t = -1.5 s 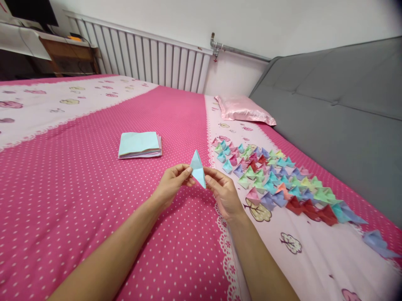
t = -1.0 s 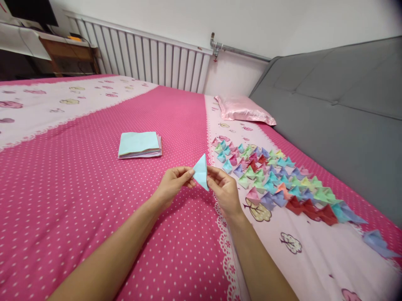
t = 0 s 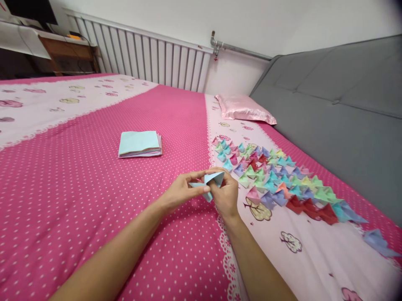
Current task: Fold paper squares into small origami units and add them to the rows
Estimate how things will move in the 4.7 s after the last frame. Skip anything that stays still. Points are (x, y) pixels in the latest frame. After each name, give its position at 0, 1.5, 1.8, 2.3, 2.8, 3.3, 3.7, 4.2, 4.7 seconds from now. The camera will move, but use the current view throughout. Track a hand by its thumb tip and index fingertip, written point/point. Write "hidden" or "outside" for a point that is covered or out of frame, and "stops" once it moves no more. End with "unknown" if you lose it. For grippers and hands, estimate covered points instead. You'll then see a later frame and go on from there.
light blue folded origami paper: (211, 182) (199, 173) (197, 172) (206, 185) (209, 183) (208, 182) (203, 172) (202, 183) (199, 181)
left hand: (211, 189)/(214, 175) (196, 178)/(201, 173) (206, 180)/(208, 178) (211, 193)/(212, 196) (212, 193)/(210, 196) (210, 191)/(209, 194) (208, 184)/(208, 186) (204, 177)/(203, 179) (197, 172)/(196, 179)
right hand: (211, 178)/(207, 174) (205, 183)/(196, 167) (205, 179)/(195, 169) (205, 178)/(205, 180) (213, 170)/(213, 180) (215, 169)/(211, 179) (206, 176)/(205, 179) (201, 182)/(203, 188) (197, 186)/(195, 178)

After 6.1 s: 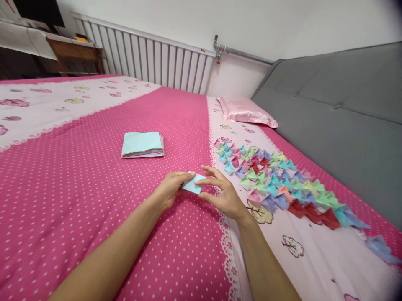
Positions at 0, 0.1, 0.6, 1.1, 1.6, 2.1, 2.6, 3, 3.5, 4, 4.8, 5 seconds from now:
light blue folded origami paper: (193, 184) (194, 185) (194, 188) (200, 187) (203, 186) (202, 186) (201, 189) (198, 183) (198, 185) (202, 185) (203, 175) (203, 175)
left hand: (196, 174)/(196, 181) (197, 175)/(197, 183) (200, 177)/(199, 187) (200, 176)/(204, 186) (205, 185)/(209, 186) (204, 182)/(208, 183) (204, 180)/(204, 188) (201, 174)/(203, 182) (201, 173)/(201, 180) (198, 175)/(198, 182) (207, 184)/(206, 183) (206, 184)/(205, 186)
right hand: (201, 195)/(197, 183) (202, 194)/(196, 184) (202, 191)/(195, 186) (202, 183)/(200, 185) (203, 182)/(207, 178) (207, 179)/(204, 174) (206, 179)/(204, 178) (205, 180)/(204, 182) (205, 180)/(205, 187) (210, 176)/(209, 179) (211, 177)/(214, 171) (209, 180)/(206, 171)

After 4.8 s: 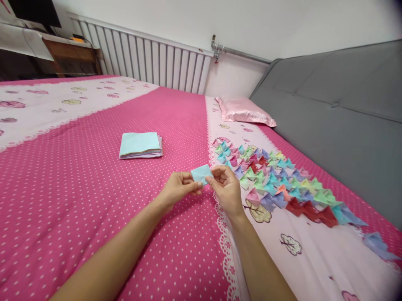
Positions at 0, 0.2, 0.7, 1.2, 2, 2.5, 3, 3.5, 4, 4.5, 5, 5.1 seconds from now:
light blue folded origami paper: (201, 175) (201, 175) (202, 175) (201, 176) (201, 172) (204, 180) (206, 184) (201, 177) (204, 181) (207, 183) (195, 176) (194, 174)
left hand: (205, 184)/(204, 183) (204, 184)/(203, 186) (203, 183)/(204, 183) (204, 180)/(199, 173) (200, 176)/(202, 179) (201, 184)/(202, 190) (204, 184)/(204, 190) (200, 176)/(200, 180) (203, 178)/(203, 184) (203, 180)/(210, 184) (199, 178)/(203, 168) (197, 177)/(200, 167)
right hand: (209, 177)/(212, 171) (207, 180)/(204, 171) (204, 180)/(202, 168) (204, 180)/(199, 178) (209, 175)/(208, 175) (208, 178)/(206, 178) (211, 174)/(206, 173) (206, 178)/(202, 170) (204, 182)/(202, 169) (207, 180)/(202, 177) (207, 186)/(196, 172) (208, 184)/(197, 170)

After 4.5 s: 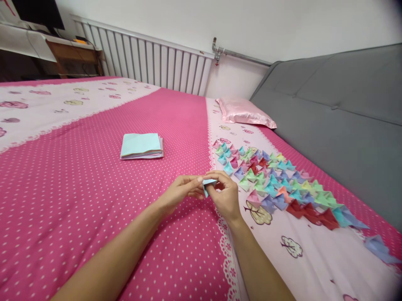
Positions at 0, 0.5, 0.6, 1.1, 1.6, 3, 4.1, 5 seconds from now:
light blue folded origami paper: (208, 184) (196, 177) (195, 175) (200, 182) (206, 184) (196, 158) (214, 156) (214, 152)
left hand: (204, 181)/(211, 186) (200, 180)/(204, 170) (198, 178)/(201, 168) (207, 186)/(204, 174) (212, 190)/(207, 196) (202, 157)/(202, 161) (220, 161)/(218, 165) (212, 154)/(211, 151)
right hand: (208, 181)/(203, 179) (208, 187)/(197, 173) (209, 185)/(198, 171) (202, 181)/(202, 178) (209, 177)/(210, 182) (213, 170)/(201, 175) (218, 148)/(216, 152) (220, 145)/(217, 148)

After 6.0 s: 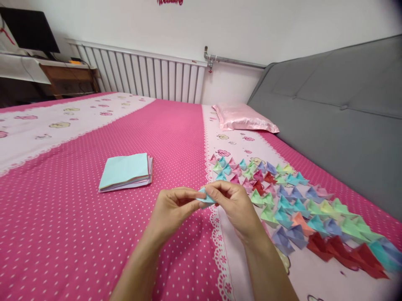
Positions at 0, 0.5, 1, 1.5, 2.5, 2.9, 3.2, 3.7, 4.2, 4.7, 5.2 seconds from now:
light blue folded origami paper: (205, 196) (201, 198) (203, 197) (201, 197) (197, 188) (199, 183) (197, 185) (197, 191) (198, 187) stops
left hand: (207, 202)/(206, 197) (207, 197)/(197, 188) (202, 195)/(201, 188) (206, 200)/(200, 185) (198, 193)/(199, 189) (201, 191)/(199, 187) (199, 191)/(194, 189) (198, 193)/(189, 187) (198, 193)/(194, 181) (193, 189)/(193, 182) (191, 187)/(190, 185)
right hand: (208, 187)/(203, 194) (208, 188)/(200, 194) (205, 198)/(202, 191) (205, 200)/(203, 198) (204, 189)/(204, 185) (206, 186)/(204, 189) (202, 189)/(204, 190) (202, 190)/(206, 184) (207, 185)/(205, 179) (209, 188)/(207, 182) (211, 185)/(210, 182)

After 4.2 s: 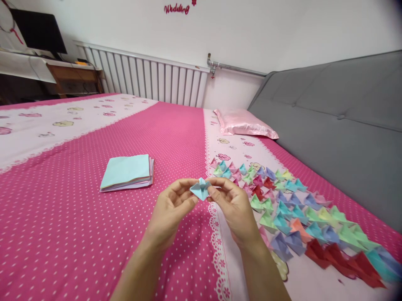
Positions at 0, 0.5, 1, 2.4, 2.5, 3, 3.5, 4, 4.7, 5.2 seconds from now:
light blue folded origami paper: (201, 189) (201, 191) (201, 188) (187, 189) (192, 196) (196, 205) (200, 205) (196, 203) (199, 203) (199, 202)
left hand: (201, 195)/(197, 183) (196, 191)/(196, 184) (194, 189)/(193, 187) (191, 188)/(188, 178) (194, 194)/(191, 181) (196, 202)/(197, 185) (199, 203)/(202, 189) (197, 196)/(196, 188) (202, 196)/(200, 189) (199, 194)/(201, 189)
right hand: (209, 188)/(207, 182) (211, 190)/(210, 184) (214, 188)/(213, 185) (203, 197)/(202, 184) (207, 196)/(205, 181) (200, 200)/(194, 194) (204, 195)/(198, 192) (203, 200)/(205, 191) (205, 203)/(197, 193) (205, 207)/(197, 192)

